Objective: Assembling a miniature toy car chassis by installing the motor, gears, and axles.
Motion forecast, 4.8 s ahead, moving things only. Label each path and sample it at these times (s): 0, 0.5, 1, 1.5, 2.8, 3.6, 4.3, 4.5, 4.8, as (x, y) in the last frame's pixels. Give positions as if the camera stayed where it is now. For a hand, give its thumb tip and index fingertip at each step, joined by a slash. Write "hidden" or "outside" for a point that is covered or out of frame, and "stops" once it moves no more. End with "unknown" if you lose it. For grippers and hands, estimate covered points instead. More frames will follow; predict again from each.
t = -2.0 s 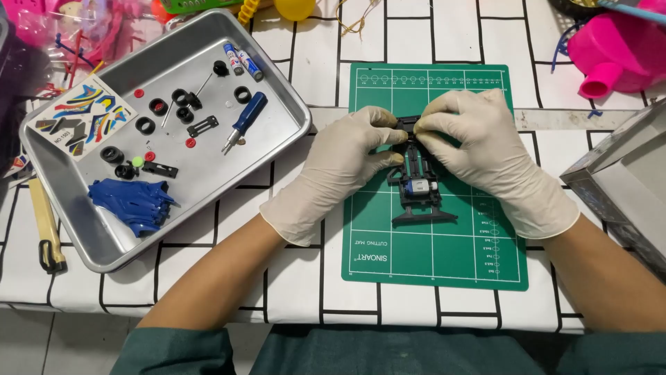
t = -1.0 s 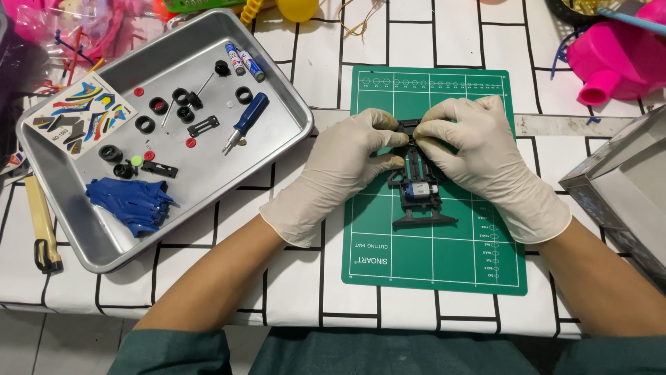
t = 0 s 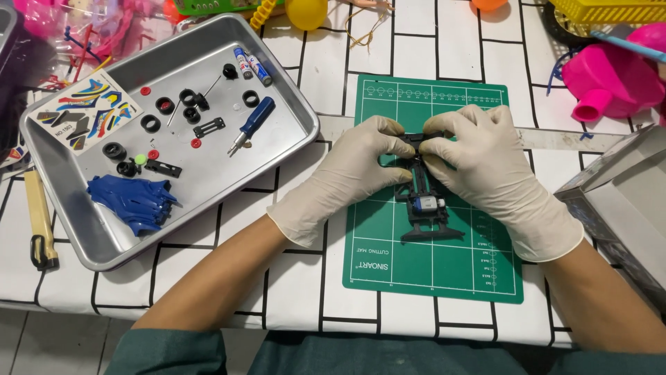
left hand: (409, 178)/(417, 155) (408, 175)/(417, 151) (406, 173)/(417, 149) (408, 173)/(418, 149) (391, 155)/(400, 131) (432, 194)/(422, 181) (424, 202)/(420, 189) (421, 199)/(420, 188) (421, 194)/(413, 192)
right hand: (427, 148)/(426, 146) (428, 145)/(425, 147) (431, 154)/(430, 147) (430, 152)/(431, 149) (457, 140)/(447, 116) (473, 136)/(467, 120) (430, 204)/(425, 194) (430, 204)/(428, 193) (430, 204)/(431, 197)

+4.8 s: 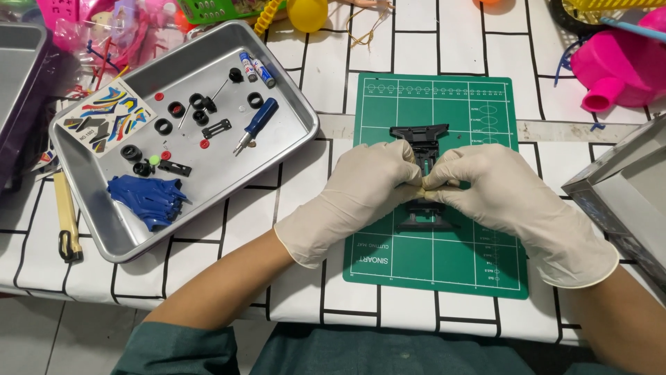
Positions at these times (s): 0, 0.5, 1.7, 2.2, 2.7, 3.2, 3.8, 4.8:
thin metal axle rod: (184, 116) (184, 116) (184, 116) (184, 116) (181, 110) (178, 103) (380, 176) hidden
flat black plastic gear cover: (175, 168) (175, 168) (175, 168) (166, 179) stops
left hand: (418, 189)/(410, 188) (427, 182)/(420, 174) (148, 174)/(154, 164) (151, 175)/(158, 168) (174, 123)/(174, 122) (154, 137)/(155, 130) (351, 177)/(327, 169) (189, 117)/(181, 113)
right hand: (426, 199)/(427, 192) (443, 174)/(440, 160) (468, 131)/(463, 120) (470, 131)/(464, 123) (470, 133)/(465, 126) (464, 134)/(460, 125) (406, 187)/(407, 152) (460, 134)/(440, 139)

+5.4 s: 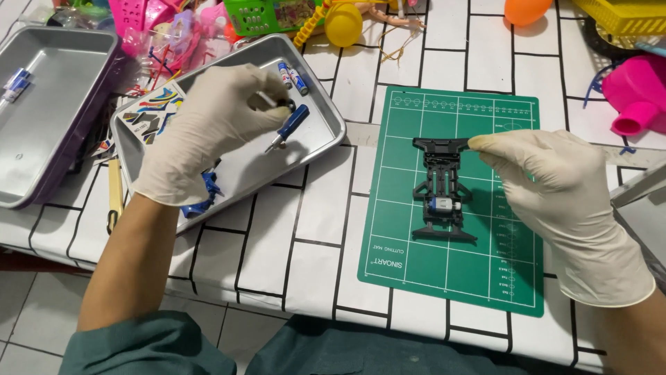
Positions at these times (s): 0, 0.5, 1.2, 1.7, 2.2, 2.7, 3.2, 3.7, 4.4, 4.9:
black plastic wheel hub: (285, 105) (441, 168) (431, 185) (434, 187) (436, 186) (435, 186) (435, 192) (443, 201) (437, 194) (438, 192)
left hand: (285, 114)/(285, 106) (439, 181)/(451, 152) (434, 208)/(435, 173) (434, 205)/(438, 173) (434, 205)/(440, 174) (434, 206)/(440, 175) (434, 205)/(439, 182) (444, 203)/(449, 198) (437, 201)/(440, 189) (443, 201)/(445, 179)
right hand: (488, 150)/(476, 142) (479, 177)/(473, 158) (467, 198)/(456, 185) (467, 198)/(456, 189) (464, 198)/(457, 188) (462, 197)/(454, 187) (462, 204)/(452, 192) (460, 201)/(437, 208) (461, 199)/(437, 190) (464, 198)/(447, 193)

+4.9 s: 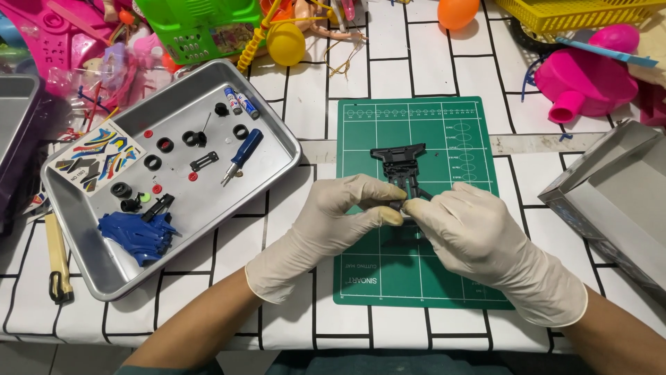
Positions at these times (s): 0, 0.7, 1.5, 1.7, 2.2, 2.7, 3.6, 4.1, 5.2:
black plastic wheel hub: (396, 205) (395, 209) (398, 206) (398, 205) (395, 202) (394, 206) (397, 198) (404, 199) (411, 209)
left hand: (402, 214)/(401, 191) (395, 218)/(398, 198) (401, 199)/(406, 182) (398, 210)/(405, 193) (399, 213)/(400, 196) (395, 214)/(401, 194) (401, 208)/(404, 181) (396, 197)/(395, 183) (402, 212)/(406, 203)

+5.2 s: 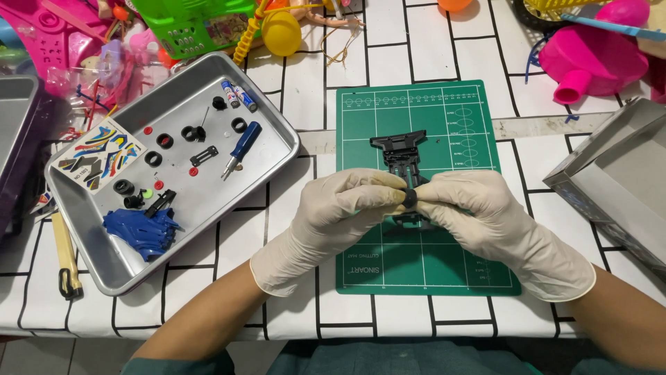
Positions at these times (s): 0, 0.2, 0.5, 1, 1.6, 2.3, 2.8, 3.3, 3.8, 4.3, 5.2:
black plastic wheel hub: (410, 197) (410, 197) (411, 197) (406, 188) (407, 191) (406, 187) (422, 158) (421, 157) (419, 161) (410, 179) (405, 193)
black rubber tire ring: (239, 125) (239, 125) (239, 125) (239, 125) (239, 125) (239, 125) (239, 125) (291, 136) (353, 150) (388, 176) (399, 194)
left hand: (400, 201)/(404, 191) (401, 198)/(403, 186) (409, 209)/(410, 185) (401, 197)/(397, 175) (405, 198)/(401, 181) (397, 196)/(397, 185) (227, 123)/(237, 106) (245, 124)/(231, 136) (359, 162)/(352, 147) (383, 187)/(390, 160) (395, 209)/(399, 180)
right hand: (417, 199)/(406, 206) (416, 199)/(405, 207) (419, 197)/(407, 207) (415, 190)/(407, 200) (420, 192)/(411, 196) (418, 186)/(410, 194) (433, 171)/(432, 157) (432, 170)/(431, 156) (430, 169)/(428, 159) (423, 187)/(411, 169) (414, 199)/(414, 192)

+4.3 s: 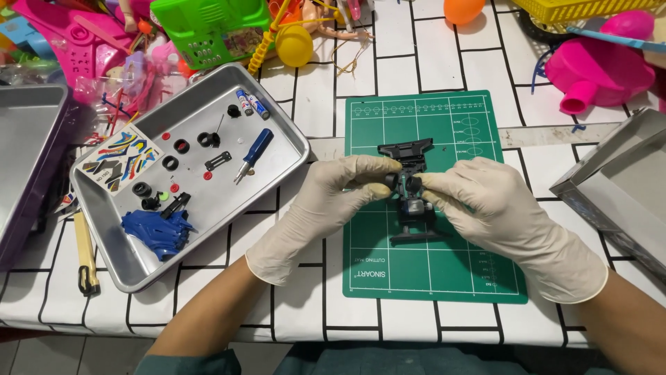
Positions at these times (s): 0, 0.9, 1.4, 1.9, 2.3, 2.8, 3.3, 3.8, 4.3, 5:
black plastic wheel hub: (414, 184) (409, 198) (410, 203) stops
black rubber tire ring: (392, 181) (403, 198) (405, 203) stops
left hand: (388, 192)/(395, 166) (400, 213)/(404, 186) (409, 214)/(412, 187) (408, 217)/(412, 191) (408, 218)/(413, 193) (407, 213)/(408, 184) (409, 216)/(412, 185) (408, 213)/(408, 186) (410, 213)/(411, 183) (412, 218)/(416, 188)
right hand: (427, 193)/(415, 175) (419, 204)/(419, 198) (422, 204)/(417, 209) (423, 205)/(414, 210) (423, 203)/(414, 206) (417, 203)/(407, 210) (422, 200)/(412, 206) (422, 201)/(413, 210) stops

